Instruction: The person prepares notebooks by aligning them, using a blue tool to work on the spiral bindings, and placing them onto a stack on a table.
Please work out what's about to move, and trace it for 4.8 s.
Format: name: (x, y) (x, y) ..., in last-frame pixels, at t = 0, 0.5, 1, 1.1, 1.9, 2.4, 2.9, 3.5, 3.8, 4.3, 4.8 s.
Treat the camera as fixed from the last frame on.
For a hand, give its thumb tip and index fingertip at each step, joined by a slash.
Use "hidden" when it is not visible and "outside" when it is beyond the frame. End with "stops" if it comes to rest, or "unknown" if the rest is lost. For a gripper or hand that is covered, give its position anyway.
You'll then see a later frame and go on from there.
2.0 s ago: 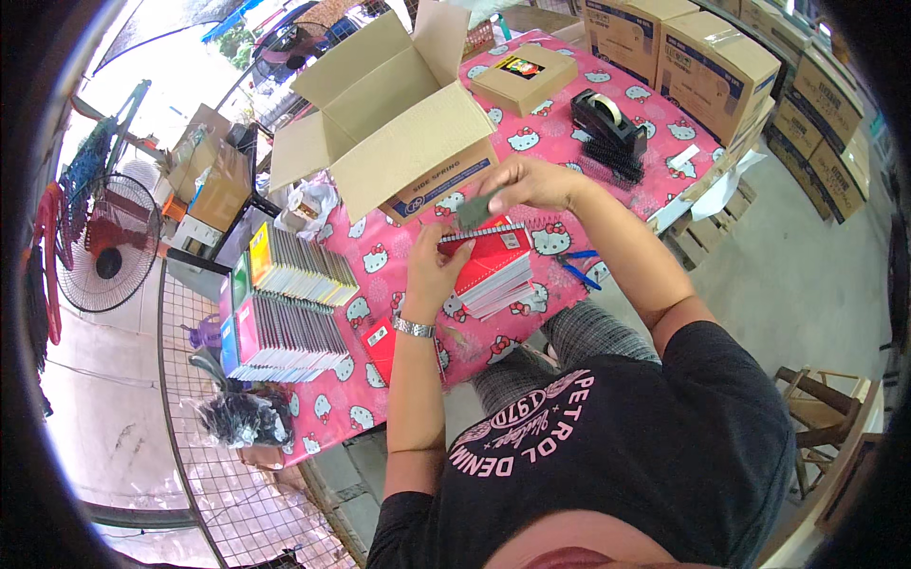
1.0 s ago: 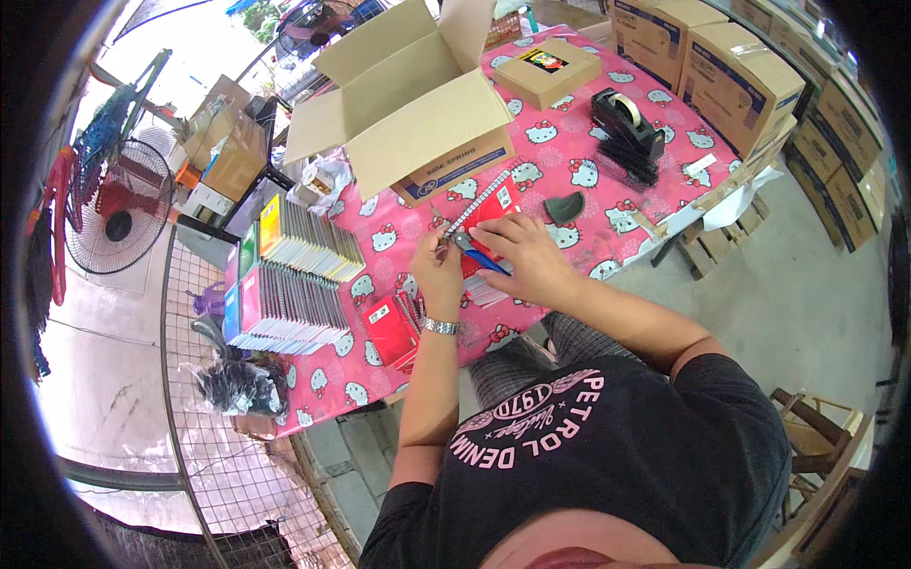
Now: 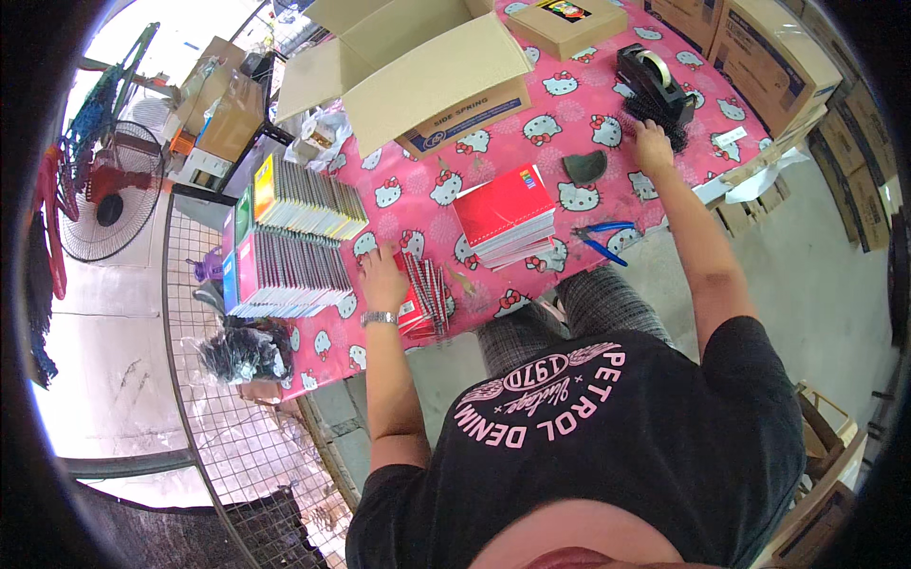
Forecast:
dark green rubber pad: (584, 168) (584, 168) (584, 168) (584, 168) hidden hidden hidden (555, 163) (547, 154) (553, 171) (506, 158)
red notebook: (503, 203) (511, 197) (518, 192) (520, 194) (527, 202) (523, 192) (532, 193) (523, 196) (524, 196) (519, 200) (515, 196)
black spiral coil: hidden hidden (560, 170) (558, 175) (568, 200) (582, 192) (566, 188) (556, 189) (549, 186) (542, 190) (513, 180)
left hand: (396, 270)/(389, 249) (511, 237)/(514, 215) (497, 191)/(484, 173) (502, 194)/(485, 178) (522, 205)/(513, 181) (519, 195)/(509, 178) (523, 193)/(513, 176) (517, 202)/(492, 188) (526, 199)/(500, 182) (524, 197)/(497, 178) (493, 194)/(479, 180)
right hand: (627, 140)/(633, 131) (630, 116)/(625, 100) (541, 172)/(530, 158) (538, 179)/(526, 165) (539, 169)/(527, 153) (543, 163)/(547, 179) (548, 169)/(544, 176) (557, 151)/(536, 157) (543, 176)/(533, 171) (551, 161)/(523, 173) (506, 168)/(494, 167)

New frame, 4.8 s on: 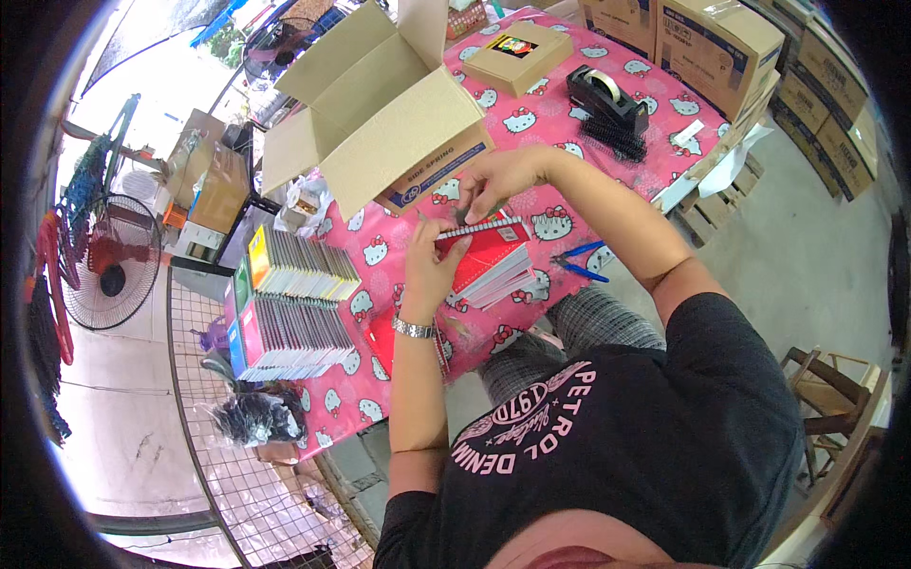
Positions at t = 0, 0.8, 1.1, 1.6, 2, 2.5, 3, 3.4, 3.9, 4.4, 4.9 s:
dark green rubber pad: (468, 208) (546, 211) (550, 206) (550, 206) (550, 206) (550, 206) (550, 206) (550, 206) (550, 206) hidden hidden
blue-handled pliers: (576, 260) (576, 260) (577, 250) (467, 263) (517, 229) (582, 255) stops
red notebook: (480, 240) (463, 228) (460, 228) (469, 221) (400, 264) (397, 348) (388, 347) stops
red notebook: (491, 263) (491, 263) (491, 263) (491, 263) (491, 263) (491, 263) (481, 228) (480, 250) (476, 228) stops
black spiral coil: (481, 226) (459, 210) (459, 204) (464, 209) (374, 260) hidden hidden hidden hidden hidden hidden
black spiral coil: hidden hidden hidden hidden hidden hidden (549, 193) (546, 205) (534, 207) (520, 210) (507, 221)
left hand: (466, 242)/(451, 231) (442, 240)/(434, 233) (441, 234)/(431, 227) (445, 248)/(439, 235) (387, 296)/(375, 293) (416, 317)/(402, 309) (475, 258)/(475, 237) (496, 280)/(498, 260) (475, 224)/(469, 208) (498, 226)/(477, 223) (493, 234)/(477, 219)
right hand: (471, 216)/(463, 217) (550, 243)/(551, 203) (574, 262)/(571, 231) (477, 273)/(463, 240) (513, 252)/(508, 222) (585, 167)/(588, 155) (540, 197)/(533, 186) (537, 213)/(529, 200) (488, 230)/(490, 200) (505, 221)/(501, 209) (503, 230)/(493, 208)

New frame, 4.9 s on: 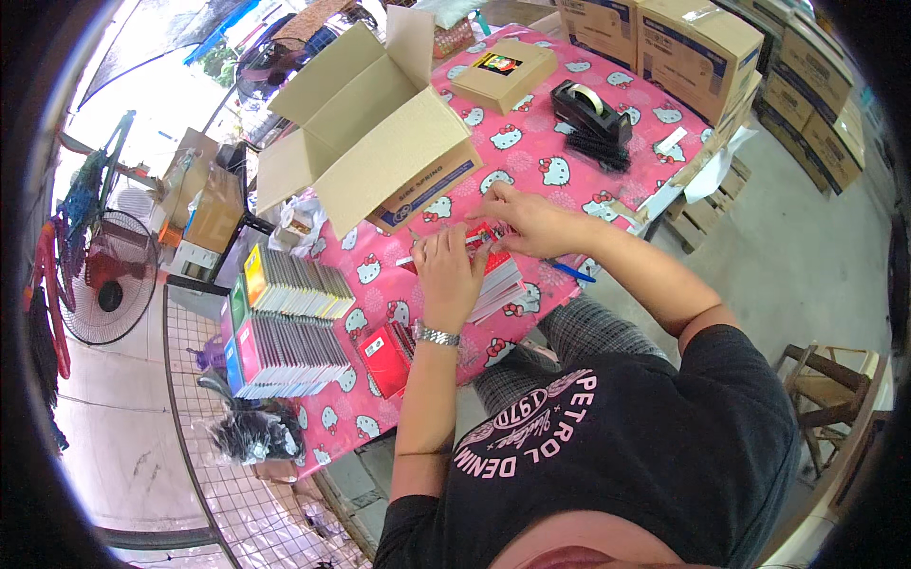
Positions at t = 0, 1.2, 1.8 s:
dark green rubber pad: hidden (485, 202) (462, 219)
black spiral coil: (494, 233) (477, 241) (465, 239)
left hand: (481, 246)/(465, 232) (465, 252)/(446, 241) (456, 253)/(439, 247)
right hand: (490, 242)/(481, 221) (498, 220)/(476, 221) (471, 219)/(448, 222)

